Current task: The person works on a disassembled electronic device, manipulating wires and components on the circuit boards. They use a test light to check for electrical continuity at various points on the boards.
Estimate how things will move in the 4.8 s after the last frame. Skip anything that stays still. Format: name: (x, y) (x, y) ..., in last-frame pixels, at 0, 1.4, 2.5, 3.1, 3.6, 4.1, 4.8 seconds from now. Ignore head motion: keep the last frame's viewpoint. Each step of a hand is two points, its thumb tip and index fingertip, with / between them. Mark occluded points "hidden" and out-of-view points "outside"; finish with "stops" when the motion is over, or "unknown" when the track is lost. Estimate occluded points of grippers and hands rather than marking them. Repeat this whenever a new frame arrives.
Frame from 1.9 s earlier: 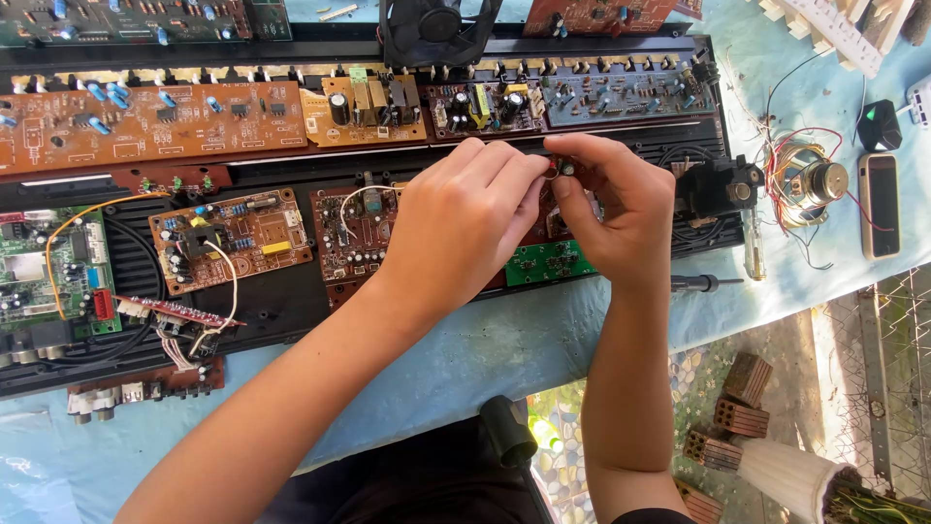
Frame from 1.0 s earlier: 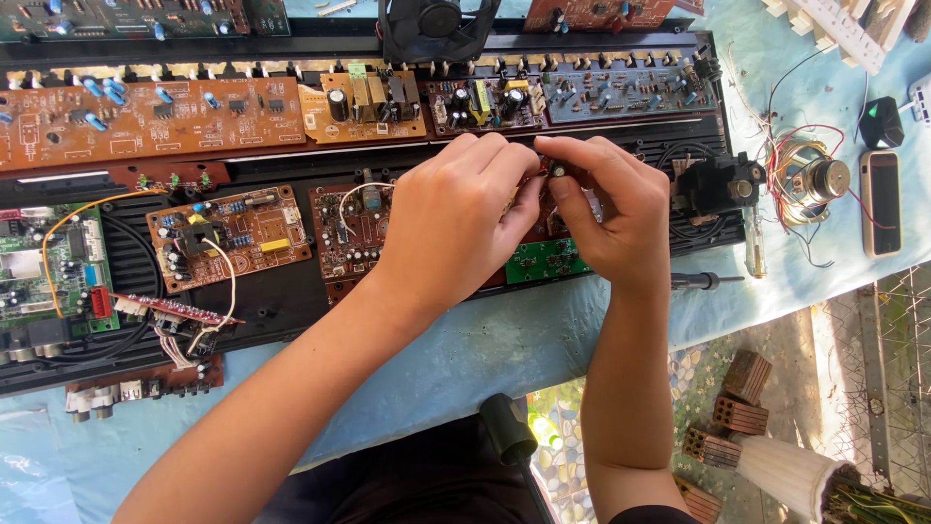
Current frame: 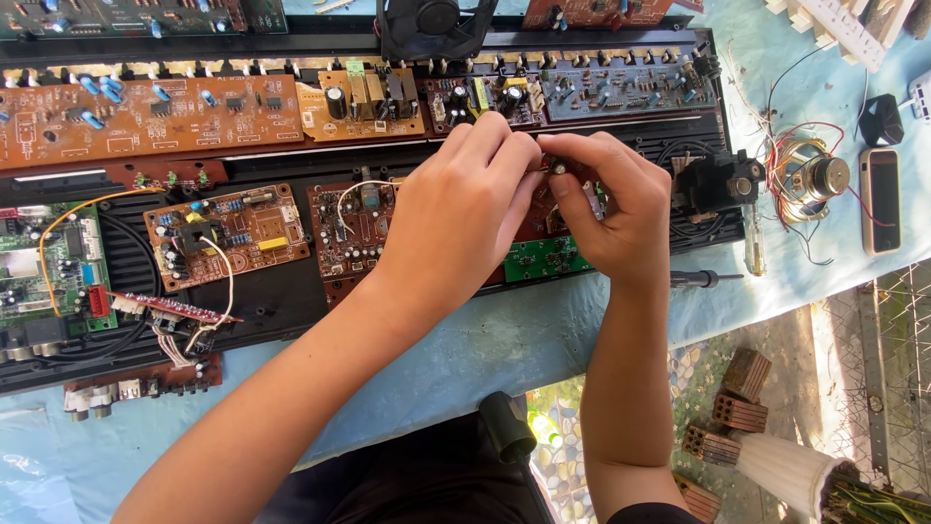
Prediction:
small brown circuit board with white wire: (547, 194) (535, 215) (526, 222) (531, 220) stops
left hand: (535, 168)/(521, 170) (436, 222)/(461, 229) (438, 227)/(469, 214) (504, 201)/(471, 211) (460, 211)/(470, 208) (425, 206)/(447, 205) (470, 216)/(492, 212)
right hand: (561, 169)/(544, 146) (557, 204)/(557, 194) (538, 220)/(545, 209) (564, 205)/(549, 206) (558, 222)/(568, 208) (551, 221)/(562, 216) (549, 218)/(559, 215)

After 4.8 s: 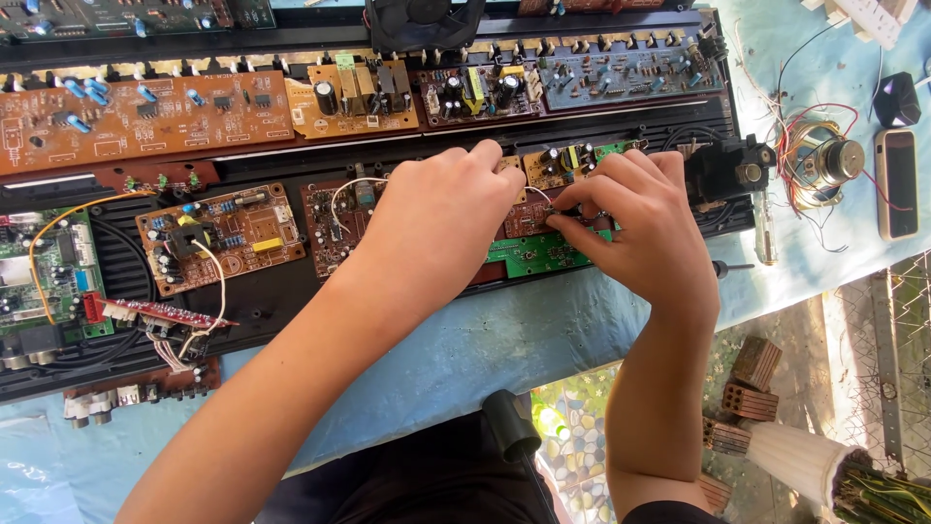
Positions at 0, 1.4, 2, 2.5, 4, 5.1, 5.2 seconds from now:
left hand: (469, 212)/(491, 207) (462, 216)/(500, 196) (476, 214)/(508, 190) (472, 212)/(512, 190) (388, 217)/(423, 207) (391, 239)/(411, 237) (391, 239)/(413, 237)

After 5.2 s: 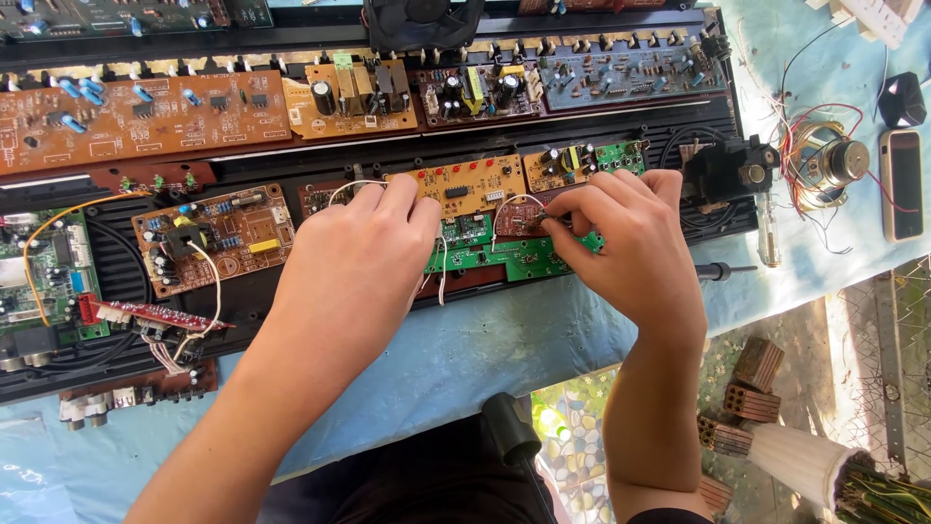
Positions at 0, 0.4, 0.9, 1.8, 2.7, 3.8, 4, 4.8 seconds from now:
left hand: (387, 241)/(410, 239) (386, 238)/(404, 241) (386, 244)/(403, 249) (407, 239)/(402, 246) (394, 243)/(400, 250) stops
right hand: (549, 218)/(555, 221) (551, 217)/(554, 222) (549, 215)/(552, 218) (544, 218)/(551, 216) (541, 215)/(541, 197) (545, 214)/(543, 192) (540, 215)/(540, 192) (534, 213)/(532, 194)

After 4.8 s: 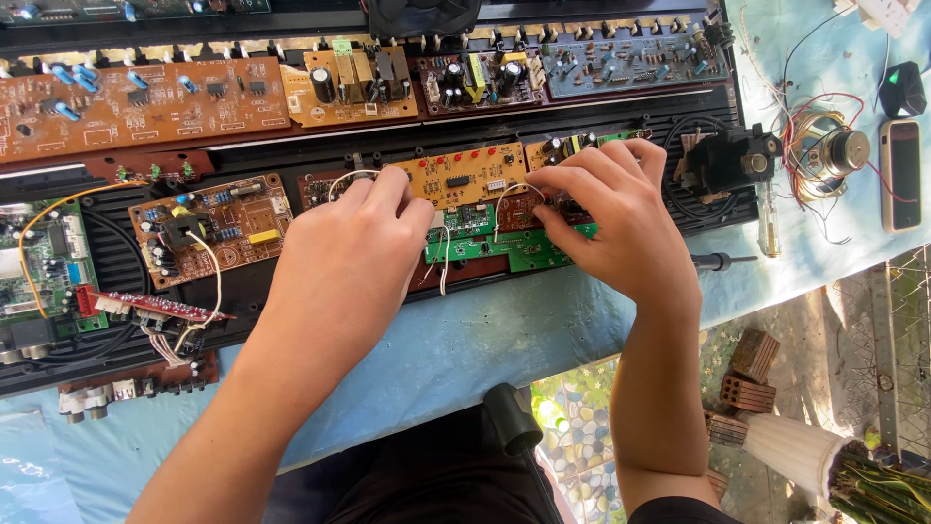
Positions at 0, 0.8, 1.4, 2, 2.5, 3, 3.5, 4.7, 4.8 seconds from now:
small brown circuit board with white wire: (525, 208) (530, 208) (534, 205) (531, 207) (546, 215) (569, 208) (554, 213) (566, 211) (564, 212)
right hand: (535, 204)/(533, 184) (535, 210)/(544, 190) (569, 202)/(553, 185) (546, 207)/(547, 185) (570, 198)/(563, 180) (567, 194)/(567, 186) (551, 200)/(547, 194) (562, 212)/(566, 183) (560, 210)/(567, 185)

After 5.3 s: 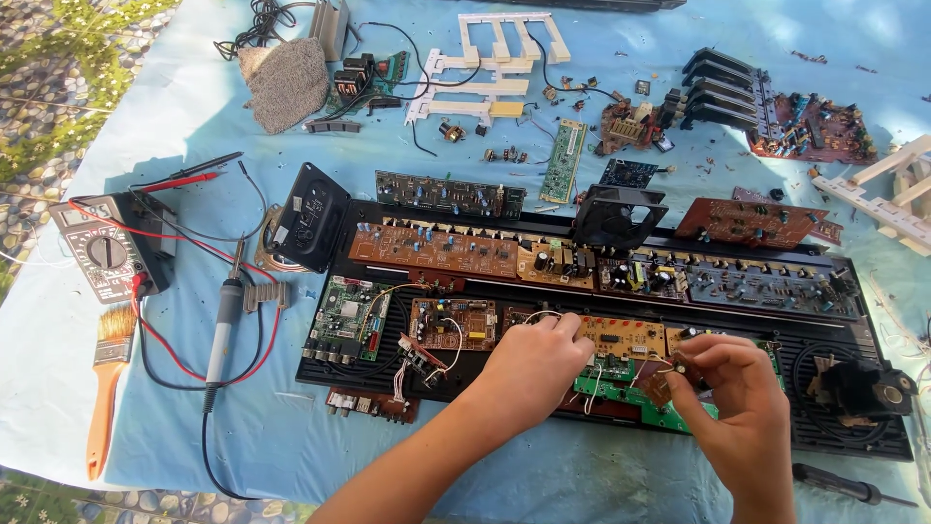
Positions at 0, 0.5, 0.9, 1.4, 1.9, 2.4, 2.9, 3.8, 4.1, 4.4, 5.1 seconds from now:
small brown circuit board with white wire: (671, 383) (682, 384) (680, 381) (727, 388) (723, 386) (709, 373) (702, 374) (707, 386) stops
left hand: (548, 367)/(566, 364) (550, 365)/(567, 362) (564, 376)/(567, 363) (576, 371)/(575, 358) (574, 368)/(572, 367) (555, 365)/(572, 362) (557, 365)/(570, 363) (573, 376)/(576, 361) stops
right hand: (674, 382)/(698, 356) (694, 374)/(709, 358) (686, 378)/(706, 362) (683, 383)/(717, 363) (695, 392)/(739, 363) (708, 372)/(728, 338) (714, 374)/(714, 355) (735, 387)/(710, 361) (726, 385)/(716, 356) (720, 389)/(705, 362) (725, 385)/(711, 366)

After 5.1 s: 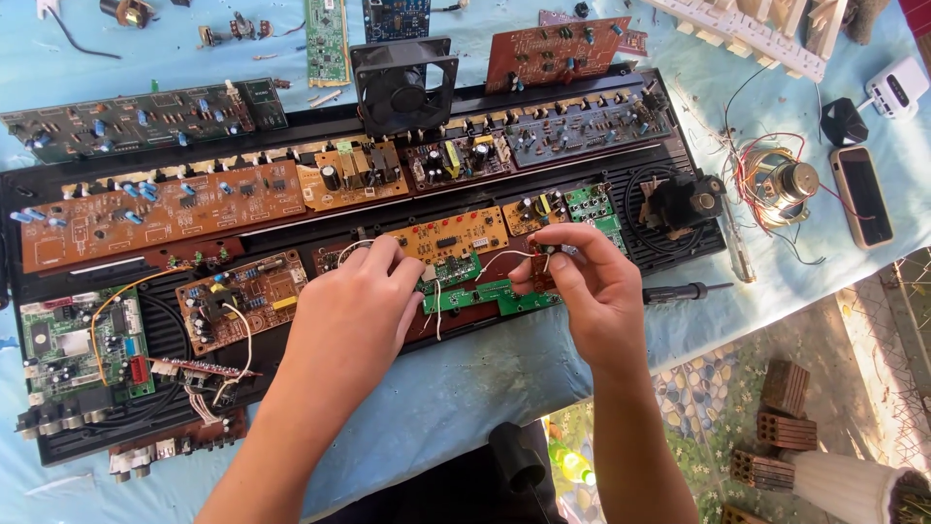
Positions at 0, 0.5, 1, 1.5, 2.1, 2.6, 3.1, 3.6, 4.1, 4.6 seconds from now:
small brown circuit board with white wire: (544, 266) (544, 257) (510, 256) (489, 264) stops
right hand: (557, 255)/(541, 240) (538, 261)/(540, 227) (512, 255)/(498, 242) (501, 262)/(490, 262) (498, 262)/(487, 263) (499, 260)/(491, 263) (499, 260)/(491, 260) (506, 261)/(495, 257) (502, 264)/(493, 264) (501, 265)/(493, 265)

